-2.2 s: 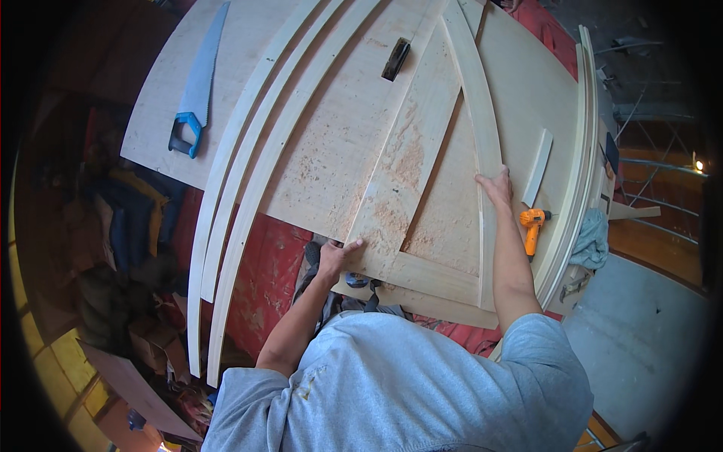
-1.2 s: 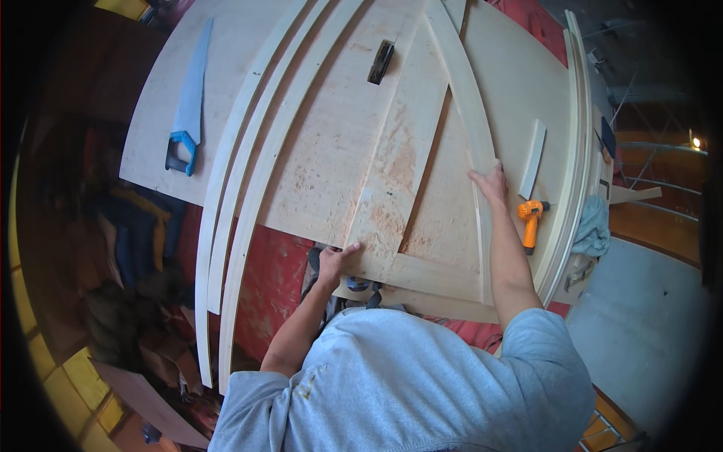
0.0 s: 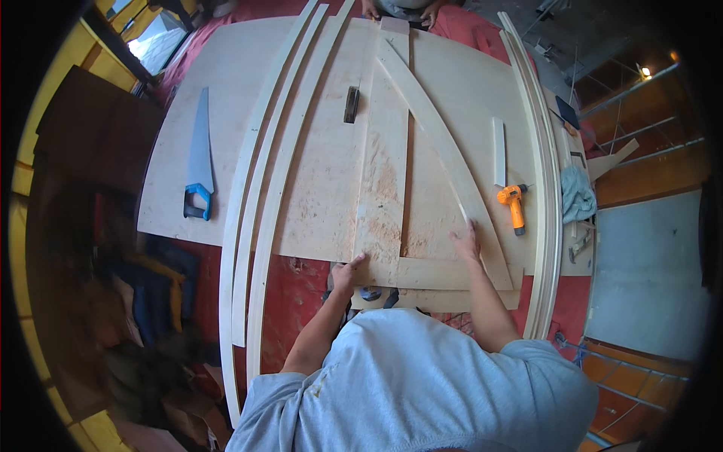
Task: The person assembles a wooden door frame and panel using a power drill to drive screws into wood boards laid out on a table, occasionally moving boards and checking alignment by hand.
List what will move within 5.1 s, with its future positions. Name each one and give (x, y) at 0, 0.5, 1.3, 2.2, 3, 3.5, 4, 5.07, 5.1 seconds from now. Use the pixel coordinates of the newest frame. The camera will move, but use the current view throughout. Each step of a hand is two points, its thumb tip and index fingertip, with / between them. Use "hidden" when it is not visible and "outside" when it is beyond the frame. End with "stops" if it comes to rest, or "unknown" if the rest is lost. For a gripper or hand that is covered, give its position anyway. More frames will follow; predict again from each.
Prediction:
orange cordless drill: (513, 202) (513, 202) (513, 202) (505, 196) (447, 219) (420, 209) (413, 200) stops
left hand: (362, 257)/(358, 262) (362, 253)/(357, 256) (352, 249)/(338, 238) (355, 210)/(345, 199) (375, 213)/(371, 196) stops
right hand: (448, 233)/(468, 218) (391, 280)/(402, 254) (390, 273)/(401, 254) (500, 204)/(513, 196) (438, 231)/(437, 222) (413, 223)/(414, 216) (410, 215)/(412, 211) stops

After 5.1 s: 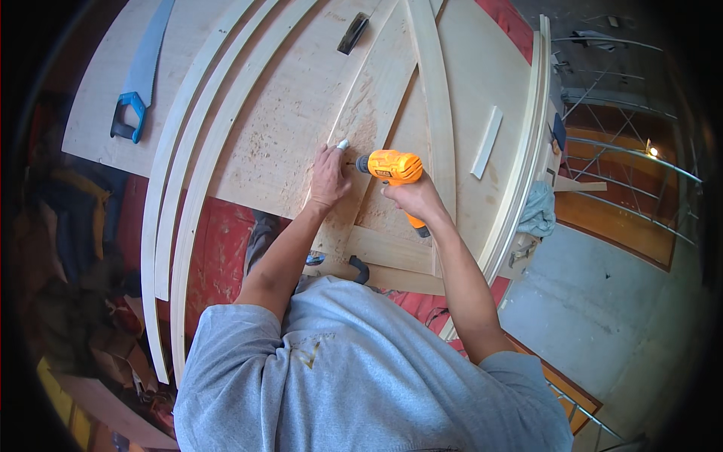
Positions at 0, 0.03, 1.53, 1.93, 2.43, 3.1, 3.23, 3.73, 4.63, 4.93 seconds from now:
orange cordless drill: (395, 173) (395, 173) (405, 187) (490, 64) outside outside outside outside outside outside
left hand: (342, 171)/(346, 143) (343, 171)/(346, 143) (317, 133)/(317, 108) (304, 96)/(294, 81) (301, 102)/(288, 85) stops
right hand: (388, 190)/(390, 179) (388, 191)/(390, 179) (387, 197)/(395, 191) (464, 75)/(465, 77) outside outside outside outside outside outside

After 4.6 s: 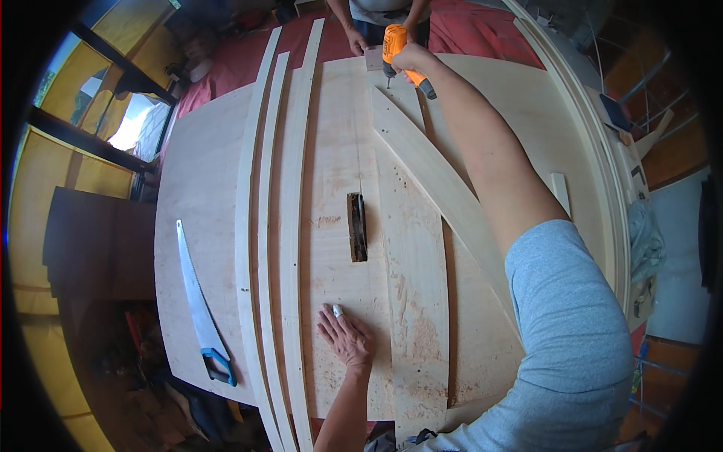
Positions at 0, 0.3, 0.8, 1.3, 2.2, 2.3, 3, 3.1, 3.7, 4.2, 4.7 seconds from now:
orange cordless drill: (396, 49) (397, 50) (491, 164) (510, 199) (519, 198) stops
left hand: (352, 322)/(334, 309) (354, 321)/(336, 310) (355, 317)/(338, 305) (355, 316)/(337, 303) (412, 399)/(409, 383) (427, 401)/(436, 389) (436, 409)/(438, 396) (451, 412)/(450, 397) (451, 398)/(464, 390) (455, 404)/(462, 394) (464, 405)/(470, 389)
right hand: (399, 70)/(402, 66) (400, 73)/(404, 69) (503, 162)/(497, 144) (531, 206)/(527, 187) outside outside outside outside outside outside outside

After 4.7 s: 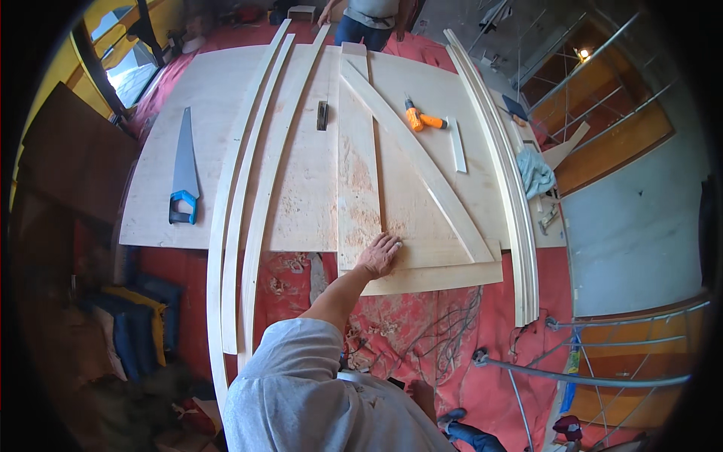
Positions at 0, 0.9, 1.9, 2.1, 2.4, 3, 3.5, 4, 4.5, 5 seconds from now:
long pale wooden strip: (261, 198) (261, 198) (261, 198) (261, 198) (261, 198) (253, 234) (281, 210) (294, 221) (292, 243) (291, 234)
left hand: (395, 262)/(398, 243) (373, 258)/(369, 256) (321, 260)/(312, 253) (348, 224)/(335, 209) (337, 206)/(330, 199) (257, 273)/(244, 254) (284, 277)/(265, 253) (304, 276)/(279, 257) (300, 298)/(273, 301) (297, 298)/(285, 309)
right hand: (416, 379)/(411, 382) (388, 289)/(385, 288) (395, 272)/(405, 245) (399, 273)/(410, 245) (398, 271)/(408, 244) (395, 271)/(409, 244) (392, 270)/(407, 245) stops

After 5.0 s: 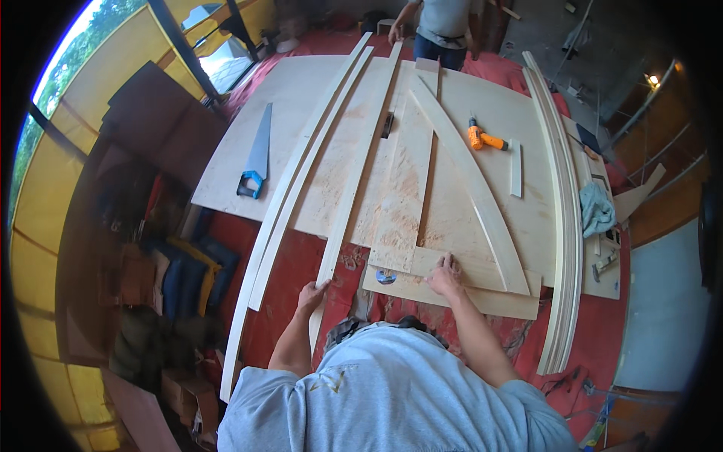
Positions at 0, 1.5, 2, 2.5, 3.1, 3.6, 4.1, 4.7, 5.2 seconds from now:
long pale wooden strip: (340, 224) (329, 237) (329, 237) (329, 237) (329, 237) (331, 236) (308, 231) stops
shorter pale wooden strip: (303, 172) (261, 207) (263, 195) (300, 192) (330, 318) (300, 366) (318, 313) (343, 285) (333, 294)
left hand: (330, 281)/(319, 290) (275, 322)/(278, 325) (273, 303)/(275, 303) (341, 334)/(347, 329) (331, 358)/(325, 336) (302, 345)/(289, 322) (278, 334)/(265, 312) (278, 337)/(262, 314) (274, 346)/(259, 324)
right hand: (429, 278)/(444, 256) (291, 257)/(292, 245) (351, 324)/(352, 317) (346, 298)/(342, 300) (366, 376)/(365, 367) (345, 410)/(347, 402) (344, 403)/(361, 395) (332, 388)/(352, 385) (334, 368)/(332, 368)

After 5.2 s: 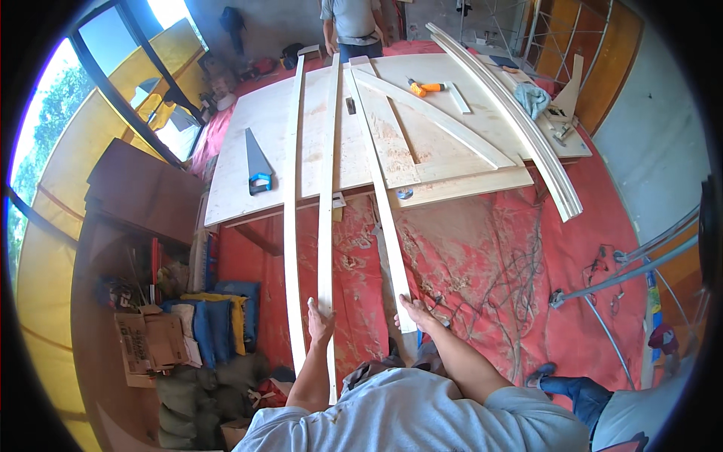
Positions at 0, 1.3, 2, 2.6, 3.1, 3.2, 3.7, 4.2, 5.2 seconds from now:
shorter pale wooden strip: (377, 179) (373, 166) (377, 178) (379, 189) (377, 175) (376, 169) (386, 169) (378, 173) (365, 193)
left hand: (334, 313)/(311, 299) (335, 336)/(317, 330) (337, 334)/(318, 326) (338, 336)/(322, 331) (337, 335)/(316, 326) (338, 335)/(316, 326) (334, 343)/(321, 335) (329, 311)/(316, 296) (410, 290)/(408, 288)
right hand: (401, 295)/(398, 303) (399, 274)/(392, 275) (413, 321)/(409, 320) (413, 334)/(411, 340) (404, 287)/(403, 294) (401, 277)/(401, 284) (392, 268)/(394, 271) (379, 274)/(383, 273) (409, 335)/(412, 328)

